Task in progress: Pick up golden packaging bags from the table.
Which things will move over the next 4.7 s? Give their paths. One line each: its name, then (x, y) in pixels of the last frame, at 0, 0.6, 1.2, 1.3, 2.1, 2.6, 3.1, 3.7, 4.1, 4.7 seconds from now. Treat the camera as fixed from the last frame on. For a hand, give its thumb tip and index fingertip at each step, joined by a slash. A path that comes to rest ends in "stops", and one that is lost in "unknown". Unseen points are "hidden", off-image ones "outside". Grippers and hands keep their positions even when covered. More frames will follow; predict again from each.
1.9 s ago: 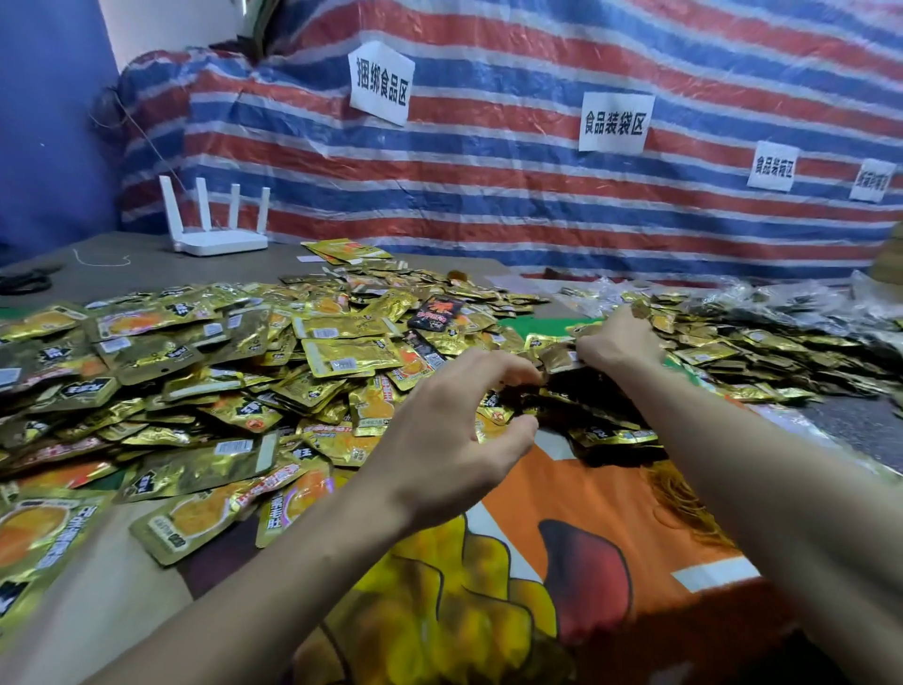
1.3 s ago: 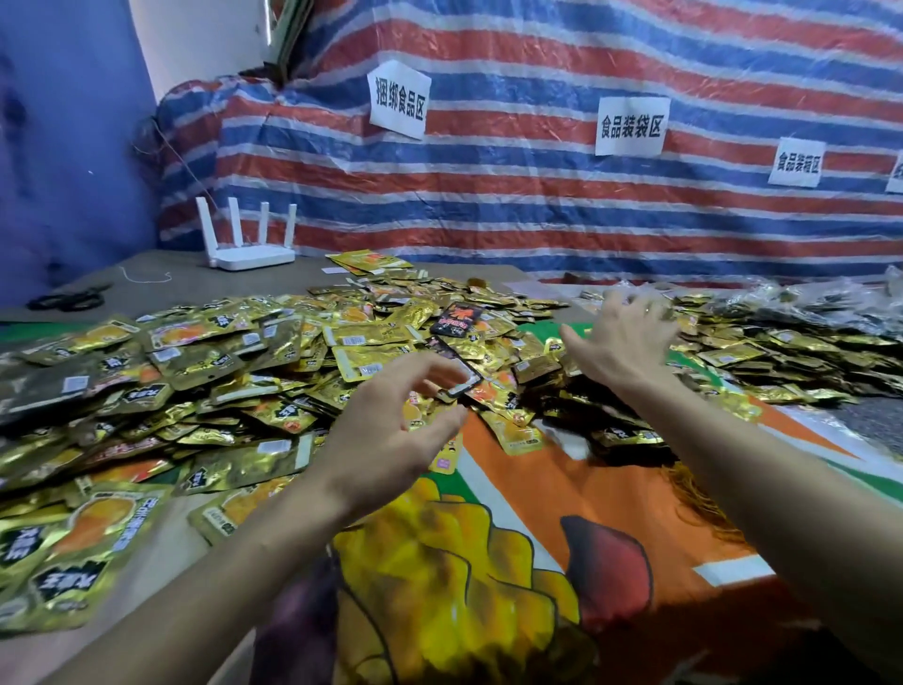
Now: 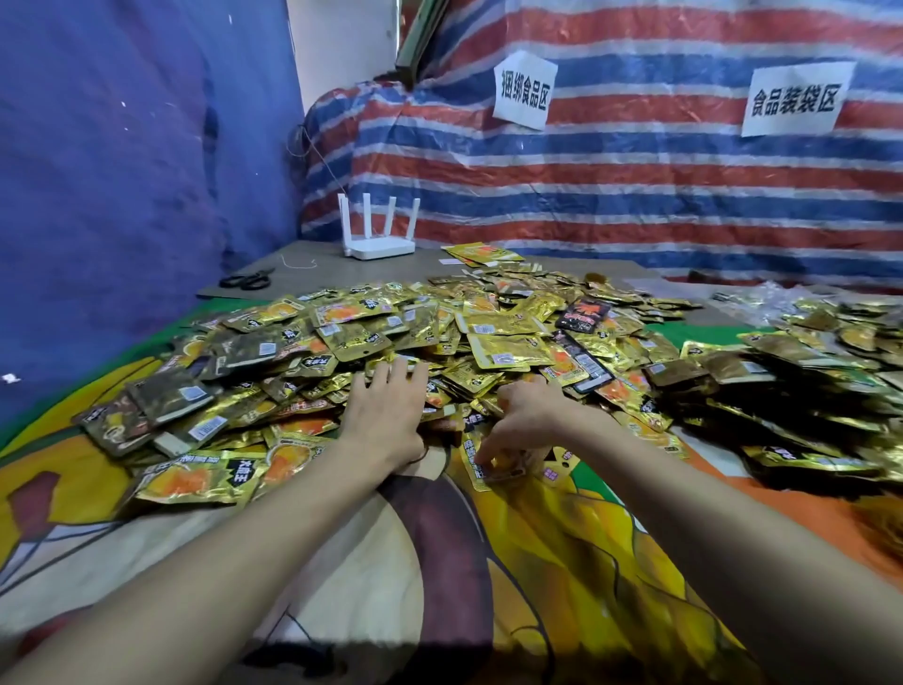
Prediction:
stack of golden snack packets: (497, 455) (496, 421) (494, 391) (491, 391) (462, 403) (449, 382) (478, 400) (476, 403) (474, 406) (484, 407)
left hand: (411, 429)/(417, 373) (428, 350)/(435, 341) (405, 351)/(407, 363) (410, 363)/(414, 371) (449, 386)/(438, 389) (500, 385)/(413, 321) (525, 413)/(497, 358) (510, 419)/(493, 357) (508, 425)/(488, 353) (539, 425)/(496, 344)
right hand: (468, 454)/(503, 425) (487, 447)/(508, 431) (505, 400)/(505, 398) (504, 409)/(503, 406) (466, 425)/(457, 381) (462, 417)/(436, 390) (454, 479)/(449, 403) (530, 373)/(515, 371) (471, 369)/(484, 385) (489, 370)/(491, 387)

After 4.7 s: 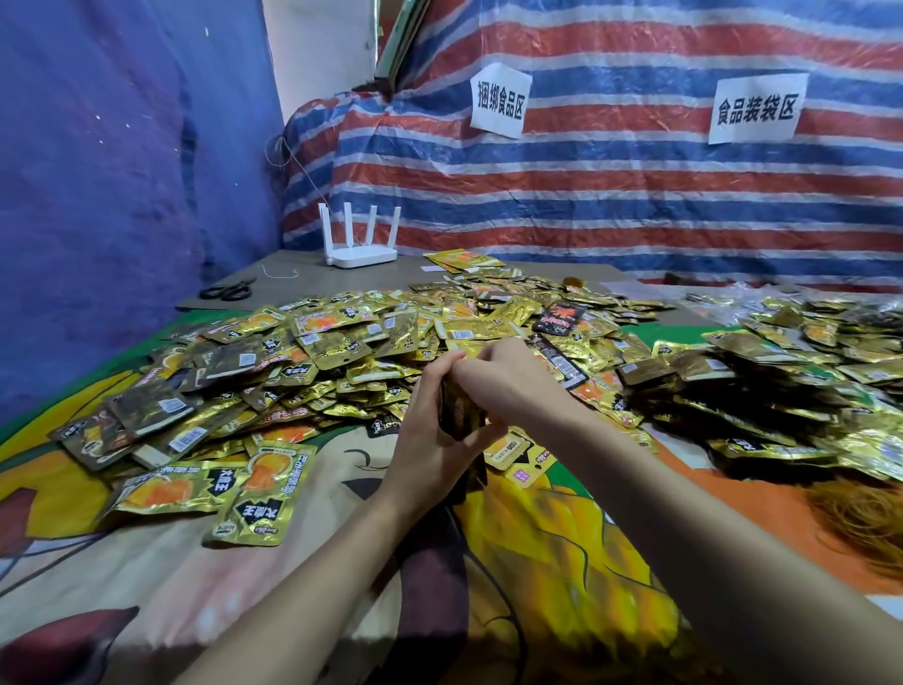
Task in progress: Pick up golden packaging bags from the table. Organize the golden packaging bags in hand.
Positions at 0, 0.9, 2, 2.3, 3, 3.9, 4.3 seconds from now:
stack of golden snack packets: (459, 410) (453, 408) (526, 436) (524, 435) (506, 427) (383, 496) (393, 490)
yellow rubber band: hidden hidden hidden hidden (721, 426) (453, 423) (461, 437)
left hand: (510, 424)/(468, 349) (476, 419)/(473, 362) (553, 455)/(547, 405) (551, 455)/(546, 405) (534, 449)/(532, 403) (430, 467)/(460, 418) (434, 475)/(452, 423)
right hand: (463, 374)/(466, 390) (458, 388)/(460, 391) (863, 523)/(857, 526) (853, 510)/(849, 518) (741, 408)/(738, 429) (462, 409)/(461, 422) (477, 426)/(480, 436)

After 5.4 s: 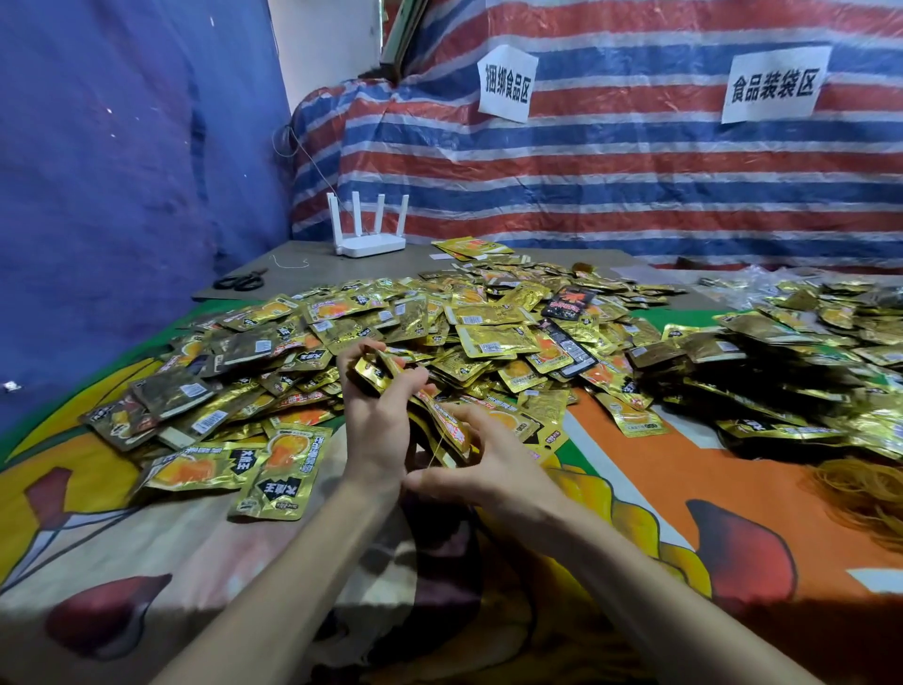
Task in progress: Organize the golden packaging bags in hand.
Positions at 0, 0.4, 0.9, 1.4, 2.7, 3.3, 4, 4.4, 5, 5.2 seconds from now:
stack of golden snack packets: (420, 410) (421, 403) (424, 417) (443, 430) (485, 422) (474, 420) (477, 422) (488, 399) (532, 394) (589, 404)
yellow rubber band: (430, 445) (434, 412) (429, 434) hidden hidden hidden hidden hidden hidden hidden
left hand: (421, 371)/(388, 347) (415, 369)/(403, 361) (443, 408)/(412, 373) (452, 400)/(443, 392) (478, 341)/(466, 364) (466, 345)/(461, 361) (483, 347)/(470, 362) (535, 430)/(499, 364) (584, 409)/(537, 385) (600, 395)/(548, 373)
right hand: (408, 482)/(427, 416) (411, 457)/(438, 393) (409, 464)/(427, 439) (426, 461)/(459, 464) (459, 436)/(480, 407) (453, 443)/(469, 389) (444, 455)/(474, 385) (471, 459)/(475, 407) (533, 453)/(536, 416) (606, 438)/(593, 428)

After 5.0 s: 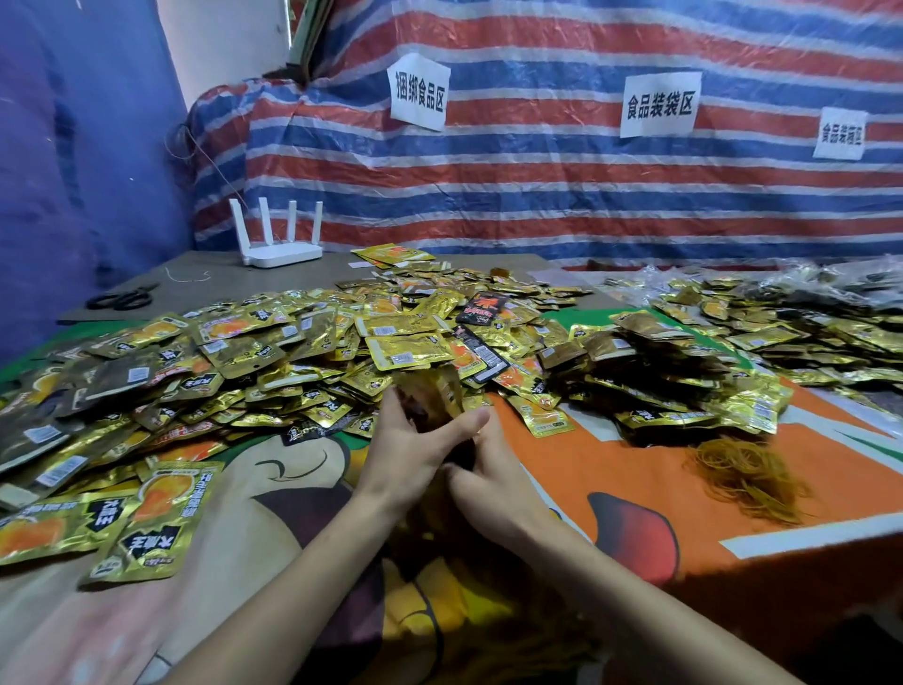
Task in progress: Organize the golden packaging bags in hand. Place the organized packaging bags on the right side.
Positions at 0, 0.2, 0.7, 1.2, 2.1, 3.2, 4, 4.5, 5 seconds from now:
stack of golden snack packets: (435, 407) (493, 411) (613, 423) (636, 440) hidden (606, 428) stops
stack of golden packets with one black packet: hidden hidden hidden hidden hidden (428, 354) (415, 362) (398, 363) (396, 351)
single golden snack packet: hidden hidden hidden hidden hidden hidden (351, 412) (351, 445) (350, 478)
left hand: (483, 418)/(442, 395) (502, 402)/(455, 382) (541, 423)/(529, 411) (477, 434)/(466, 411) (425, 377)/(405, 321) (373, 328)/(359, 313) (347, 347)/(354, 336) unknown
right hand: (440, 466)/(443, 427) (509, 444)/(498, 435) (598, 448)/(632, 421) (531, 426)/(566, 373) (442, 358)/(483, 341) (425, 354)/(437, 340) (412, 356)/(421, 353) (390, 362)/(392, 368) (387, 348)/(389, 351)

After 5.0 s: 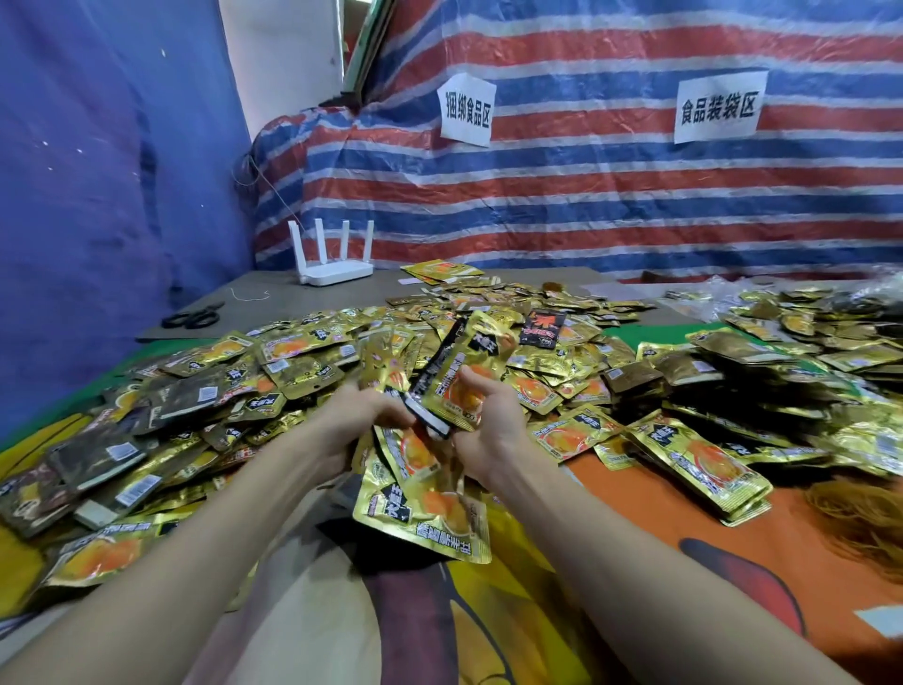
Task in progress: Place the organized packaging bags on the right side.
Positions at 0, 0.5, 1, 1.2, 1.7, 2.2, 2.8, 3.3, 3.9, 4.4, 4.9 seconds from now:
stack of golden packets with one black packet: (459, 374) (466, 389) (450, 381) (445, 373) (386, 324) (439, 410) (433, 400) (462, 427) (443, 463) (445, 456) (534, 471)
single golden snack packet: (420, 517) (434, 550) stops
left hand: (411, 423)/(387, 416) (454, 350)/(405, 344) (506, 372)/(456, 353) (494, 356)/(448, 335) (398, 274)/(376, 283) (470, 449)/(438, 385) (474, 443)/(451, 393) (490, 501)/(463, 400) (473, 487)/(466, 389) (472, 480)/(473, 370) (596, 475)/(564, 342)
right hand: (448, 370)/(450, 374) (456, 375)/(459, 341) (478, 384)/(426, 372) (481, 361)/(425, 348) (393, 454)/(425, 397) (464, 352)/(421, 350) (386, 414)/(397, 346) (410, 444)/(432, 373) (421, 413)/(412, 411) (563, 454)/(559, 431) (864, 478)/(889, 488)

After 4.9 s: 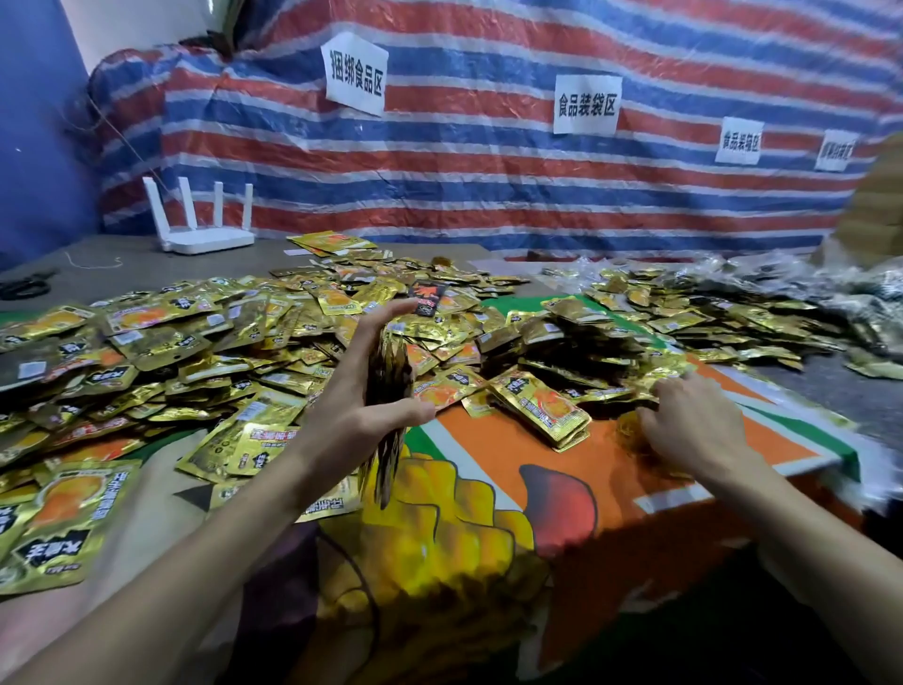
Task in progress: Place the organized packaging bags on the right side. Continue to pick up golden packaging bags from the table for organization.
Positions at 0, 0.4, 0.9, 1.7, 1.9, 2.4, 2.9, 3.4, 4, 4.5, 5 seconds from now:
stack of golden packets with one black packet: (385, 412) (373, 418) (364, 421) (358, 423) (356, 420) (321, 426) (255, 446) (260, 459) (263, 461) (230, 406) (238, 401)
yellow rubber band: hidden hidden hidden (634, 405) (640, 366) (372, 380) (317, 400) (317, 408) (304, 425) (241, 429) (237, 419)
left hand: (434, 409)/(414, 300) (417, 425)/(409, 317) (410, 423)/(406, 321) (400, 422)/(398, 325) (398, 422)/(398, 324) (346, 413)/(369, 389) (286, 433)/(319, 401) (282, 438)/(306, 417) (301, 438)/(301, 394) (249, 381)/(225, 346) (238, 374)/(235, 354)
right hand: (648, 405)/(663, 411) (650, 407)/(639, 411) (639, 395)/(634, 400) (649, 399)/(662, 412) (652, 357)/(660, 380) (376, 370)/(382, 380) (330, 387)/(335, 410) (329, 371)/(317, 334) (320, 400)/(326, 354) (209, 469)/(251, 388) (210, 475)/(245, 401)

